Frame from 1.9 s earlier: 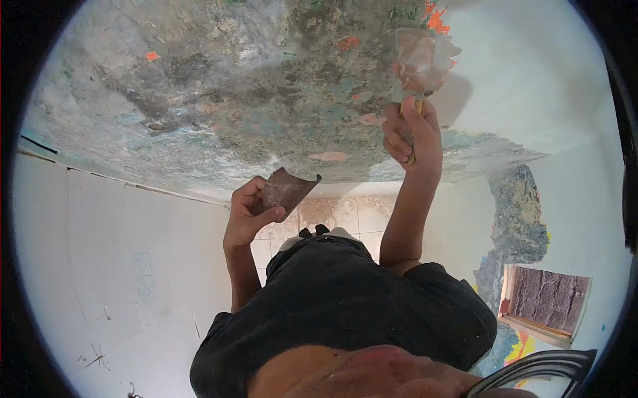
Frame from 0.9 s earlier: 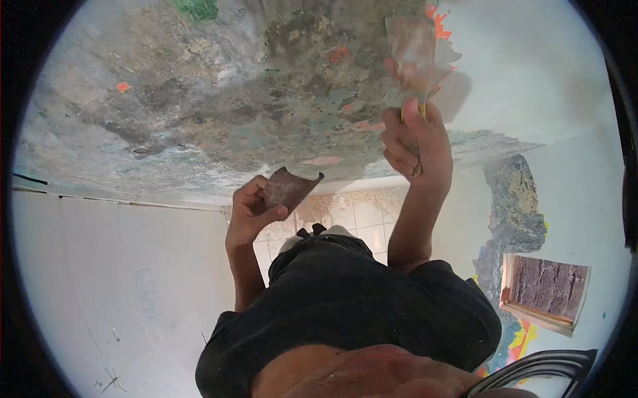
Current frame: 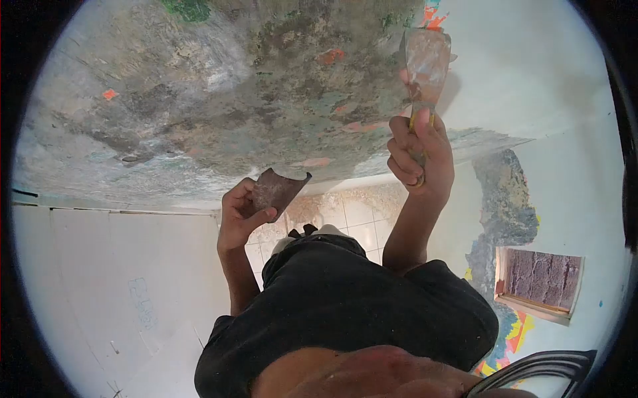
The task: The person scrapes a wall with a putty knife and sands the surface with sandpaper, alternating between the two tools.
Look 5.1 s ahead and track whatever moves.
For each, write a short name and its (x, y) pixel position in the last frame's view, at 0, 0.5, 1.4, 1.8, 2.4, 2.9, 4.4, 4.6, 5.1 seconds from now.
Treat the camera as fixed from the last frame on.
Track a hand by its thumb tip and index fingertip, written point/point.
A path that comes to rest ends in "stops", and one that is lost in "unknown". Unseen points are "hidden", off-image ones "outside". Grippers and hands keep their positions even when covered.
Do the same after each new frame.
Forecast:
putty knife with yellow handle: (425, 84) (425, 82) (425, 84) (424, 85) (429, 84) (434, 78) (432, 82) (433, 70) (436, 96)
brown and blue sandpaper: (278, 191) (288, 194) (293, 198) (292, 199) (286, 200) (292, 197) (299, 212) (298, 217) (279, 224)
left hand: (274, 208)/(263, 196) (282, 212)/(273, 199) (288, 216)/(277, 203) (287, 215)/(276, 204) (283, 217)/(272, 206) (289, 217)/(278, 205) (295, 230)/(282, 217) (293, 234)/(280, 222) (279, 244)/(267, 232)
right hand: (432, 103)/(402, 75) (432, 102)/(402, 73) (433, 104)/(403, 75) (430, 105)/(401, 77) (431, 98)/(403, 71) (437, 96)/(406, 68) (439, 101)/(406, 68) (443, 96)/(405, 59) (423, 131)/(434, 93)

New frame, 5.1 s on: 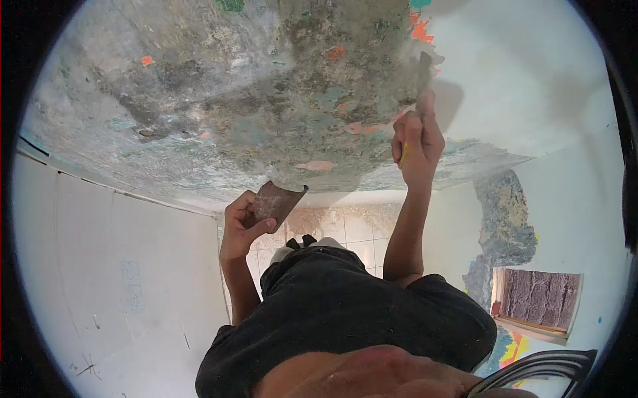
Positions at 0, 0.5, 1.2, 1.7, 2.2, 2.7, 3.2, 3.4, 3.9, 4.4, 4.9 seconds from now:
putty knife with yellow handle: (423, 88) (397, 66) (413, 70) (416, 68) (412, 76) stops
brown and blue sandpaper: (276, 202) (276, 197) (279, 181) (288, 172) (297, 176) (285, 180) (275, 183) (274, 184) (276, 182) (275, 185) (276, 203)
left hand: (274, 221)/(264, 209) (274, 216)/(263, 204) (277, 198)/(267, 185) (282, 190)/(275, 177) (292, 193)/(283, 181) (282, 197)/(272, 185) (269, 200)/(260, 189) (269, 198)/(260, 189) (271, 199)/(262, 188) (270, 202)/(260, 190) (272, 222)/(261, 210)
right hand: (411, 117)/(423, 87) (391, 90)/(403, 59) (402, 92)/(397, 70) (425, 89)/(408, 69) (418, 94)/(402, 76) (423, 88)/(403, 76) (423, 85)/(401, 68) (425, 85)/(404, 67) (428, 88)/(403, 76) (425, 88)/(405, 68) (426, 87)/(411, 80)

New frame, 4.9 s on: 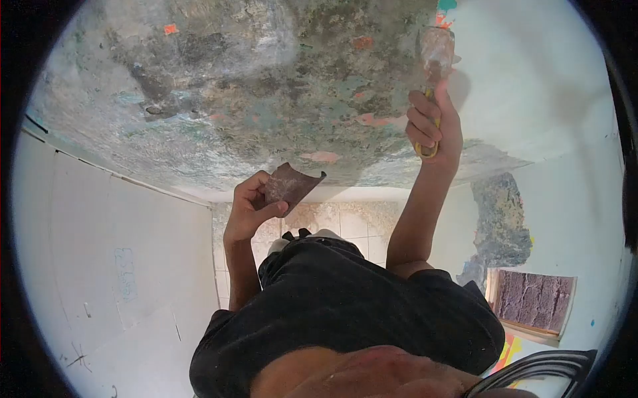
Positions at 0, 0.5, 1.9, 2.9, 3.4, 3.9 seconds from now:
brown and blue sandpaper: (291, 185) (295, 204) (282, 210) (308, 190) (316, 191) (309, 193)
left hand: (285, 204)/(275, 192) (290, 223)/(279, 210) (278, 228)/(267, 216) (302, 210)/(292, 198) (311, 209)/(301, 195) (306, 210)/(295, 198)
right hand: (447, 81)/(434, 74) (446, 79)/(432, 74) (443, 85)/(429, 77) (433, 75)/(422, 85) (432, 80)/(424, 95) (432, 76)/(422, 87)

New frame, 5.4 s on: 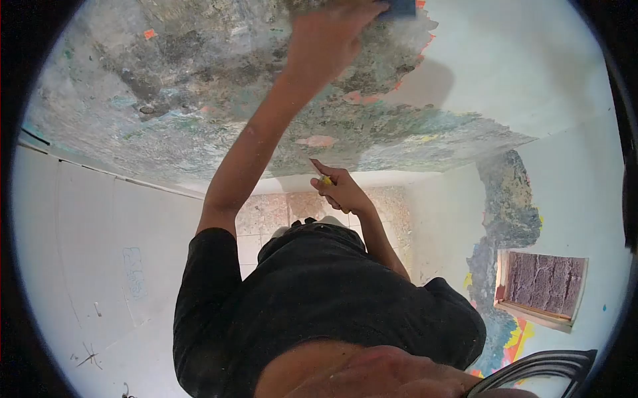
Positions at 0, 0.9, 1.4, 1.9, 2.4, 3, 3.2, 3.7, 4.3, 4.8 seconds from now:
putty knife with yellow handle: (322, 173) (365, 97) (356, 93) (353, 95) (357, 99) (356, 92) (357, 90) (363, 88) (368, 88) (370, 86)
brown and blue sandpaper: (399, 8) (282, 178) (284, 165) (277, 162) (277, 167) (275, 168) (269, 164) (269, 167) (269, 172) (275, 171)
left hand: (353, 30)/(375, 1) (278, 189)/(277, 184) (282, 177)/(282, 172) (277, 173)/(277, 167) (277, 179)/(276, 174) (275, 180)/(274, 173) (269, 175)/(269, 170) (267, 178)/(267, 171) (269, 182)/(268, 177) (273, 183)/(272, 178)
right hand: (313, 182)/(313, 162) (363, 113)/(356, 108) (356, 112)/(347, 103) (351, 112)/(343, 106) (355, 111)/(348, 109) (352, 106)/(350, 111) (351, 105)/(344, 102) (361, 99)/(354, 102) stops

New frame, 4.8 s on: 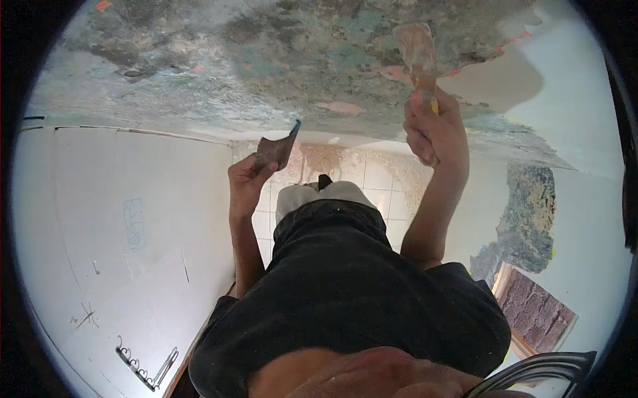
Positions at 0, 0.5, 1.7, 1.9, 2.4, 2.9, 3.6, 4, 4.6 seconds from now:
putty knife with yellow handle: (422, 72) (424, 67) (418, 67) (414, 65) (418, 64) (418, 54) (420, 59) stops

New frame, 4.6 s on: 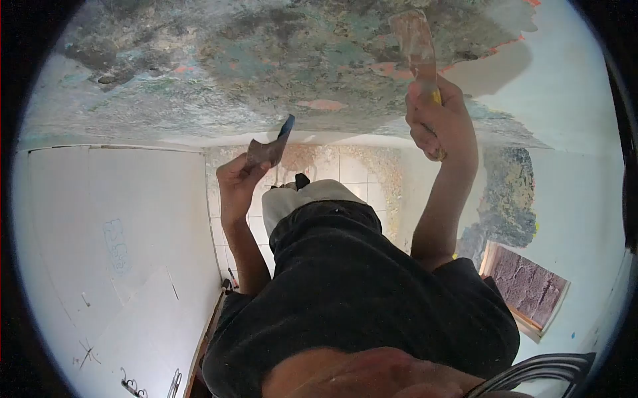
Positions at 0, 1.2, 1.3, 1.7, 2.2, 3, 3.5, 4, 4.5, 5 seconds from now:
putty knife with yellow handle: (422, 60) (405, 52) (406, 51) (396, 48) (372, 78) (414, 139) (442, 112) (457, 71) (463, 70) (471, 70)
brown and blue sandpaper: (269, 148) (260, 151) (264, 151) (265, 158) (280, 157) (427, 27) (339, 136) (294, 152) (310, 148) (309, 150)
left hand: (265, 162)/(266, 150) (258, 169)/(258, 159) (260, 166)/(259, 157) (263, 173)/(262, 163) (274, 174)/(275, 163) (378, 58)/(421, 43) (329, 148)/(329, 141) (288, 171)/(286, 163) (305, 165)/(304, 154) (303, 167)/(301, 158)
right hand: (410, 87)/(411, 92) (395, 78)/(393, 85) (396, 78)/(396, 86) (386, 74)/(384, 80) (366, 100)/(361, 93) (407, 150)/(409, 134) (432, 134)/(424, 109) (454, 88)/(439, 72) (458, 84)/(443, 87) (464, 82)/(448, 90)

